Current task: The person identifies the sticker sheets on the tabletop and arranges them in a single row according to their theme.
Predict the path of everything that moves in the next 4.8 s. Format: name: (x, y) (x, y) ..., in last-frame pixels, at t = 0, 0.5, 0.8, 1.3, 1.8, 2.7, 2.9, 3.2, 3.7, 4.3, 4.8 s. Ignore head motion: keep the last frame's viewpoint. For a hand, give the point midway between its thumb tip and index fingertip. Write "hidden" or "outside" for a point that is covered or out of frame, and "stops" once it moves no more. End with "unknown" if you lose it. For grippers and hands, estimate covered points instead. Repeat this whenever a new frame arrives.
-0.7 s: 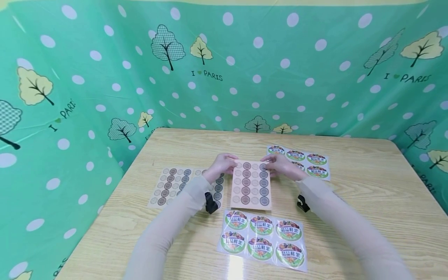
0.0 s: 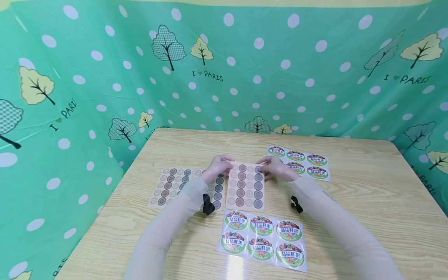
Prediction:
left hand: (231, 164) (229, 169) (229, 169) (227, 170) (229, 172) (229, 196) (227, 200) (227, 205) (225, 215) (228, 222) (228, 225)
right hand: (256, 168) (254, 171) (254, 171) (253, 172) (263, 176) (279, 201) (282, 206) (284, 213) (288, 222) (290, 230) (290, 232)

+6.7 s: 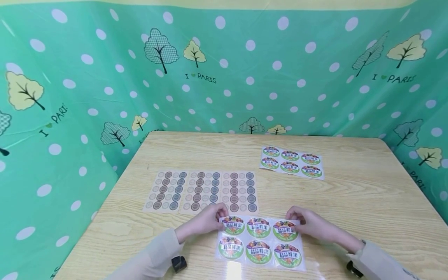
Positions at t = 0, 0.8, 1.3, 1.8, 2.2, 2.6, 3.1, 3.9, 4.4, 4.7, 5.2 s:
white sheet of oval fruit stickers: (258, 240) (268, 232) (275, 223) (283, 215) (289, 210) (295, 205) (298, 202) stops
left hand: (223, 226) (232, 217) (239, 208) (245, 199) (253, 193) (259, 189) (262, 186) stops
right hand: (288, 227) (297, 216) (304, 207) (312, 199) (321, 196) (327, 190) (330, 186) (327, 186) stops

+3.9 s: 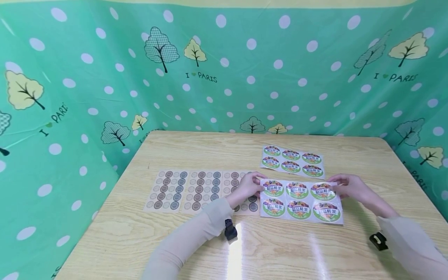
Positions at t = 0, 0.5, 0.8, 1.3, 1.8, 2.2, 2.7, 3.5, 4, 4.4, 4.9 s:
left hand: (264, 185) (264, 185) (264, 185) (264, 185) (264, 186) (262, 184) (260, 174) (263, 164) stops
right hand: (328, 186) (327, 187) (327, 188) (326, 188) (326, 189) (328, 188) (326, 176) (321, 160) (319, 157) stops

